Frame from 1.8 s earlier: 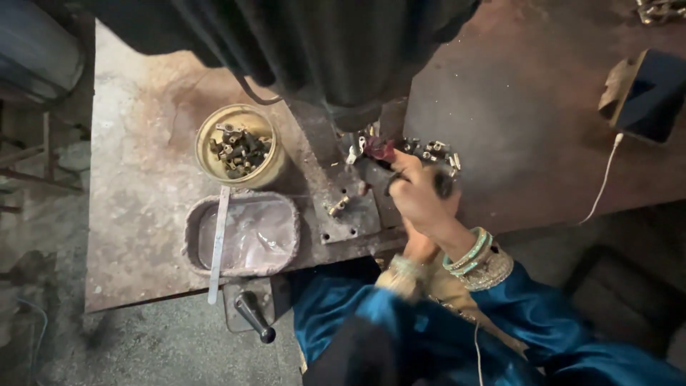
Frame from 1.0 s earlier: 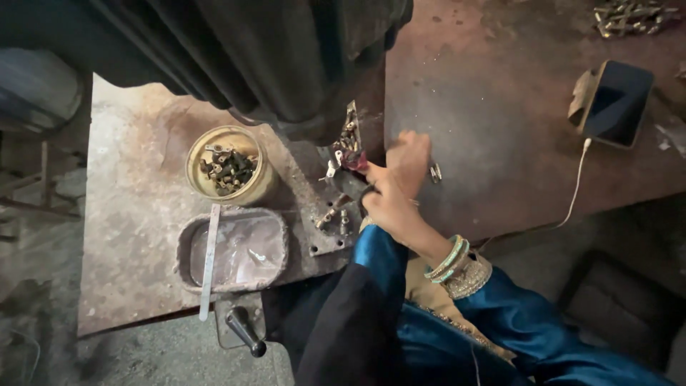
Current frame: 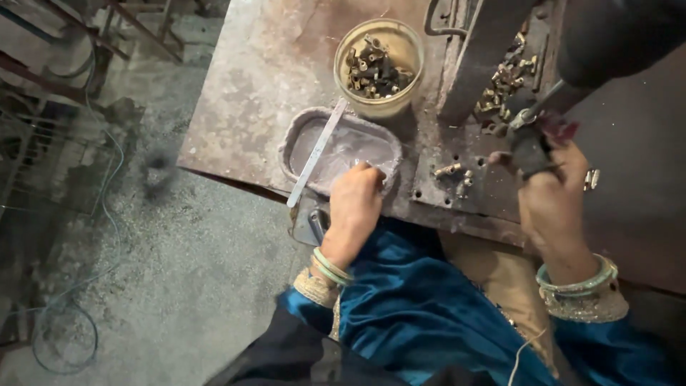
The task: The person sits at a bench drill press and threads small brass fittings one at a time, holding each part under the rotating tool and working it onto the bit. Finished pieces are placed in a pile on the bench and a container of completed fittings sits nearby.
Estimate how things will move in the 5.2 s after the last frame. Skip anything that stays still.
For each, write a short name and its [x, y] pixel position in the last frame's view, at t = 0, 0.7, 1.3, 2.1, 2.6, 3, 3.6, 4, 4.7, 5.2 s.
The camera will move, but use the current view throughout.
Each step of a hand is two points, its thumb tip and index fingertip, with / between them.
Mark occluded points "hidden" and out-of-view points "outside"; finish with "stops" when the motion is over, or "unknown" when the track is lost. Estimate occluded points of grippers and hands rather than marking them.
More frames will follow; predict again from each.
dark hand clamp with red-wrapped lever: [531, 150] [523, 146] [517, 148] [510, 154] [475, 195] [497, 175] [504, 151] [496, 141] [524, 127] [512, 128]
small brass fitting: [521, 119] [513, 114] [508, 115] [505, 119] hidden hidden hidden hidden hidden hidden
small brass fitting: hidden hidden hidden hidden [439, 152] [481, 146] [490, 120] [481, 114] [498, 108] [485, 108]
left hand: [375, 185]/[381, 180] [449, 211]/[447, 200] [440, 187]/[450, 161] [490, 150]/[508, 116] [435, 164]/[435, 144] [481, 178]/[482, 150] [476, 175]/[475, 157] [525, 190]/[527, 179] [486, 199]/[499, 177] [485, 187]/[497, 166]
right hand: [521, 151]/[525, 137] [509, 158]/[509, 123] [510, 157]/[502, 132] [503, 160]/[500, 139] [504, 206]/[478, 179] [500, 184]/[493, 159] [515, 160]/[507, 130] [513, 154]/[509, 115] [517, 133]/[496, 114] [513, 136]/[498, 111]

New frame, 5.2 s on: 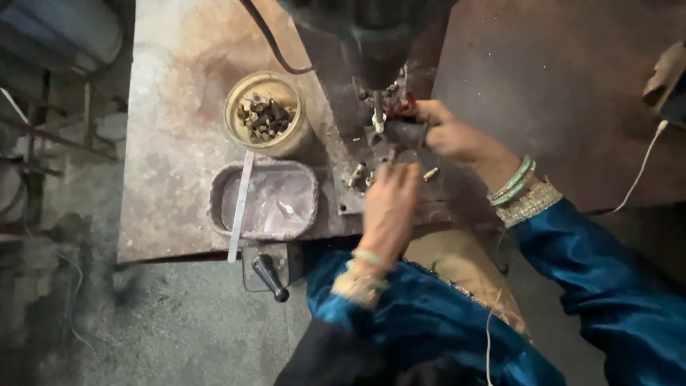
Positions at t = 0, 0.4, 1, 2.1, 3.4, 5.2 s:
dark hand clamp with red-wrapped lever: [404, 132] [423, 151] [429, 154] [410, 146] [405, 161] [395, 156]
small brass fitting: [377, 122] [400, 125] [412, 130] [390, 125] hidden hidden
left hand: [406, 187]/[408, 166] [358, 224]/[362, 212] [311, 214]/[308, 206] [378, 198]/[373, 165] [365, 160]/[369, 130] [431, 168]/[427, 152]
right hand: [408, 138]/[389, 122] [434, 164]/[416, 134] [430, 169]/[432, 137] [409, 156]/[390, 134] [411, 164]/[397, 143] [410, 176]/[416, 135]

